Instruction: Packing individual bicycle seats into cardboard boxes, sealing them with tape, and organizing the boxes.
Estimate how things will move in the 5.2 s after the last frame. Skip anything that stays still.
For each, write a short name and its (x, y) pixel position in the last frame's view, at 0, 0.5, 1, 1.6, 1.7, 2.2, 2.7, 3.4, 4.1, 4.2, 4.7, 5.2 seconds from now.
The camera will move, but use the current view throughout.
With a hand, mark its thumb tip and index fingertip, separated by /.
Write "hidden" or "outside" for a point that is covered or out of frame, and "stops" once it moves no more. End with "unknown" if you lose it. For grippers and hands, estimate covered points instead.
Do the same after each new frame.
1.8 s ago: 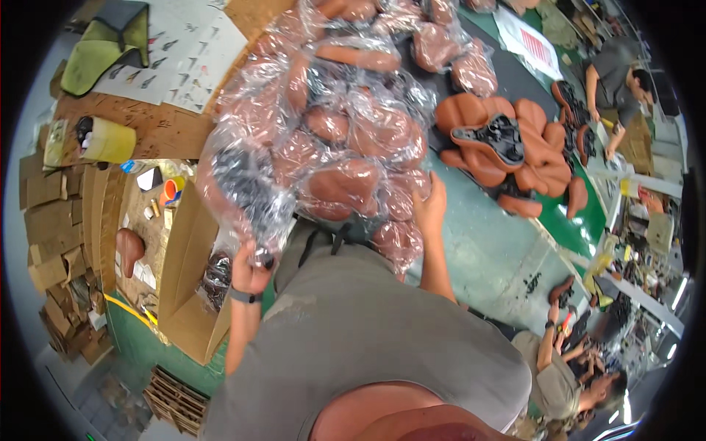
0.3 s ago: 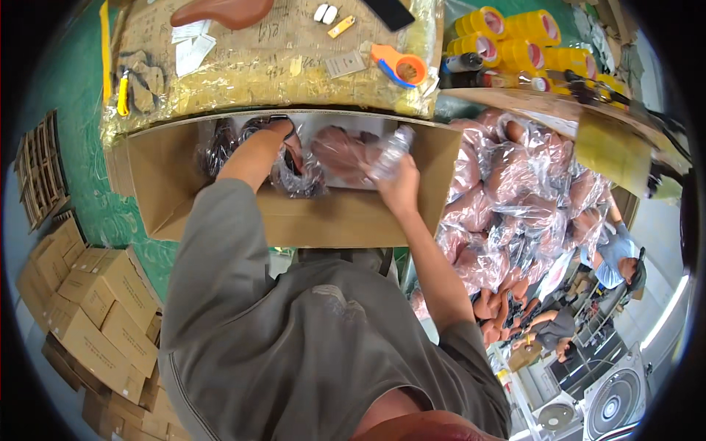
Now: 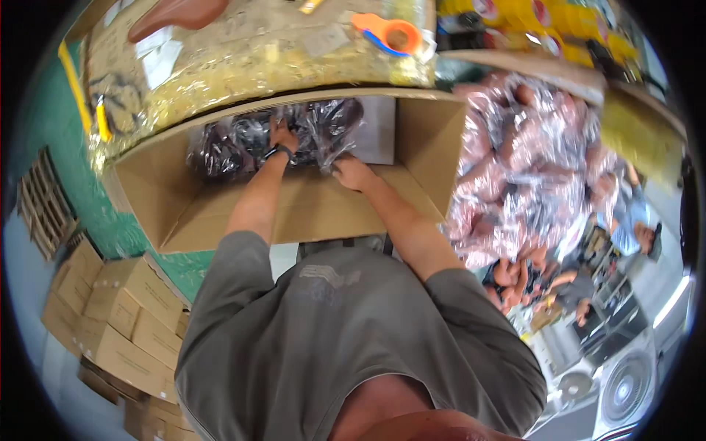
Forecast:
brown bicycle seat in plastic bag: (263, 137) (271, 148) stops
brown bicycle seat in plastic bag: (329, 127) (352, 135) (331, 140) stops
brown bicycle seat in plastic bag: hidden (552, 181) (554, 172) (540, 206) (509, 188) (550, 249) (557, 242) (600, 249) (613, 241) (616, 229) (632, 193) (607, 222)
brown bicycle seat in plastic bag: hidden hidden hidden (559, 248) (522, 180) (497, 200) stops
brown bicycle seat in plastic bag: hidden hidden hidden hidden hidden hidden hidden hidden (617, 169) (615, 167) (622, 149) (488, 109)
left hand: (290, 130)/(283, 112) (377, 156)/(378, 133) (484, 227)/(493, 209) (500, 264)/(499, 248) (483, 255)/(483, 241) (496, 241)/(502, 216) (567, 155)/(570, 109) (646, 183)/(633, 187) (627, 188)/(632, 162) (628, 191)/(625, 160) (644, 167)/(639, 152) (530, 200)/(518, 188)
right hand: (332, 174)/(330, 158) (522, 224)/(536, 224) (547, 182)/(567, 172) (547, 280)/(593, 251) (497, 261)/(521, 212) (519, 250)/(530, 241) (537, 264)/(551, 258) (581, 260)/(587, 258) (597, 252)/(602, 252) (605, 240)/(610, 241) (618, 208)/(626, 212) (523, 248)/(538, 239)

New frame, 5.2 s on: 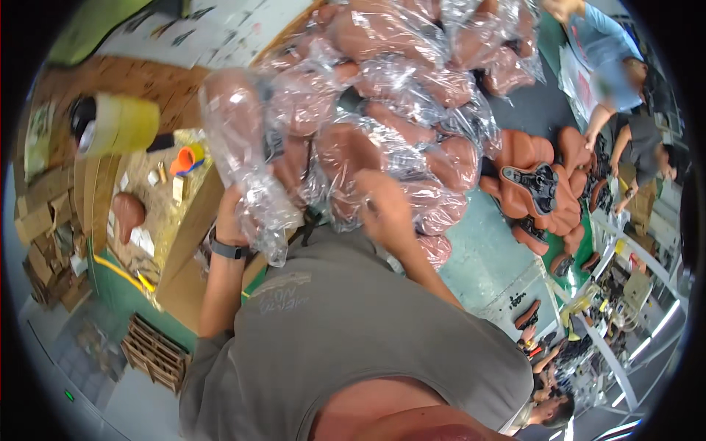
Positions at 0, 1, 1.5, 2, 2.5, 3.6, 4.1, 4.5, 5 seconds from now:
brown bicycle seat in plastic bag: (347, 161) (335, 152) (354, 156) (358, 164) (240, 207) (215, 266) (223, 252) (205, 258) (205, 267)
brown bicycle seat in plastic bag: (237, 135) (257, 209) (272, 189) (278, 191) hidden (259, 207) stops
brown bicycle seat in plastic bag: hidden hidden hidden hidden hidden (245, 248) (240, 258) (234, 255) (229, 259)
brown bicycle seat in plastic bag: hidden hidden hidden hidden (387, 230) hidden hidden (428, 191) (350, 184)
left hand: (252, 185)/(264, 174) (273, 204)/(272, 211) (288, 176)/(266, 170) (293, 211)/(290, 192) (269, 250)/(266, 232) (217, 292)/(215, 289) (228, 261)/(223, 255) (211, 251)/(193, 243) (379, 225)/(372, 205)
right hand: (363, 201)/(361, 180) (332, 177)/(367, 158) (345, 180)/(391, 168) (347, 190)/(388, 184) (326, 284)/(355, 259) (228, 248)/(225, 245) (211, 262)/(205, 257) (389, 213)/(412, 210) (393, 256)/(396, 231)

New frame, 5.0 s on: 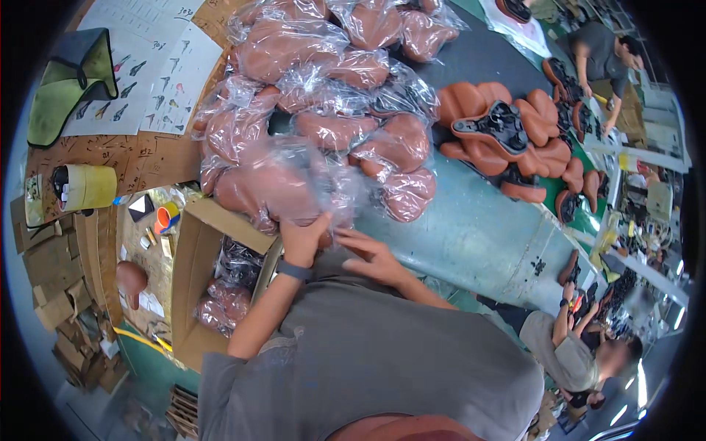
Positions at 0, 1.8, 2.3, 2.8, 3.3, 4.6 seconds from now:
brown bicycle seat in plastic bag: (282, 185) (221, 277) (222, 268) (222, 268) (222, 268) hidden
brown bicycle seat in plastic bag: (326, 208) (326, 208) (328, 208) (363, 217) (240, 214) hidden
brown bicycle seat in plastic bag: (408, 193) (408, 193) (401, 164) (420, 205) (382, 195) (363, 211)
left hand: (325, 216)/(315, 200) (237, 282)/(222, 290) (348, 204)/(356, 195) (336, 219)/(336, 208) (261, 224)/(268, 221) (323, 357)/(329, 350)
right hand: (352, 245)/(353, 221) (276, 218)/(274, 198) (416, 201)/(430, 166) (403, 231)/(435, 211) (369, 222)/(405, 206) (373, 379)/(380, 382)

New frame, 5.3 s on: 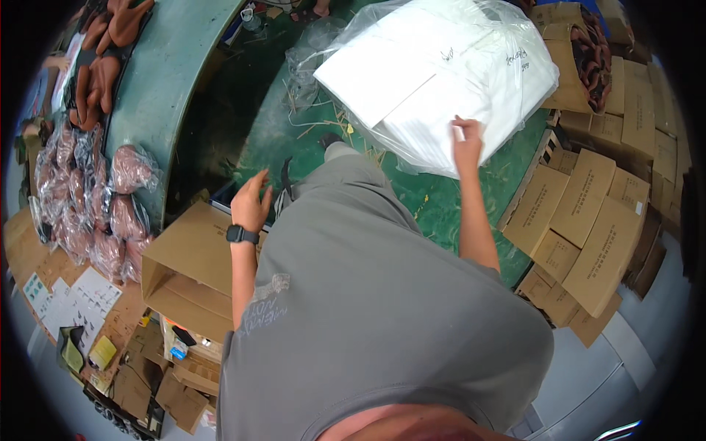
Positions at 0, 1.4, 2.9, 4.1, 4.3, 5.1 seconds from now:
brown bicycle seat in plastic bag: (132, 169) (132, 169) (235, 306) (290, 311) stops
white foam sheet: (452, 99) (231, 281) (217, 279) stops
brown bicycle seat in plastic bag: hidden (112, 256) (145, 269) (270, 300) stops
brown bicycle seat in plastic bag: (136, 261) (136, 261) hidden (142, 257) (133, 242) (250, 282)
brown bicycle seat in plastic bag: hidden hidden hidden (126, 183) (118, 158) (218, 261)
left hand: (269, 187)/(265, 170) (275, 319)/(273, 315) (254, 323)/(247, 321) (151, 247)/(146, 265) (135, 226)/(145, 245) (233, 277)/(230, 277)
right hand: (450, 126)/(458, 124) (201, 282)/(191, 290) (142, 243)/(149, 237) (126, 171)/(110, 176) (131, 156)/(113, 158) (205, 252)/(208, 249)

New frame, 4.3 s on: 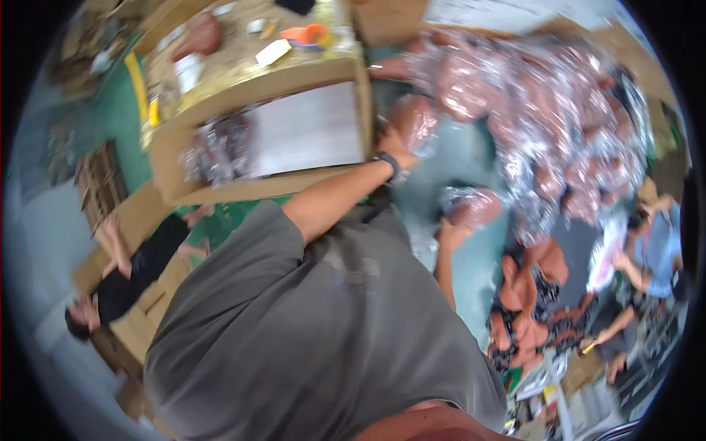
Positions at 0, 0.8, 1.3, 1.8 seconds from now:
brown bicycle seat in plastic bag: (411, 121) (257, 139) (251, 141) (251, 141)
brown bicycle seat in plastic bag: (472, 206) (300, 133) (281, 135) (281, 135)
brown bicycle seat in plastic bag: (463, 85) (463, 85) (471, 121) (453, 192)
brown bicycle seat in plastic bag: (533, 217) (533, 217) (534, 202) (516, 212)
left hand: (408, 156)/(389, 125) (272, 134)/(277, 123) (445, 133)/(453, 100) (439, 191)/(441, 167)
right hand: (449, 219)/(475, 213) (305, 167)/(308, 161) (530, 201)/(548, 202) (478, 219)/(500, 228)

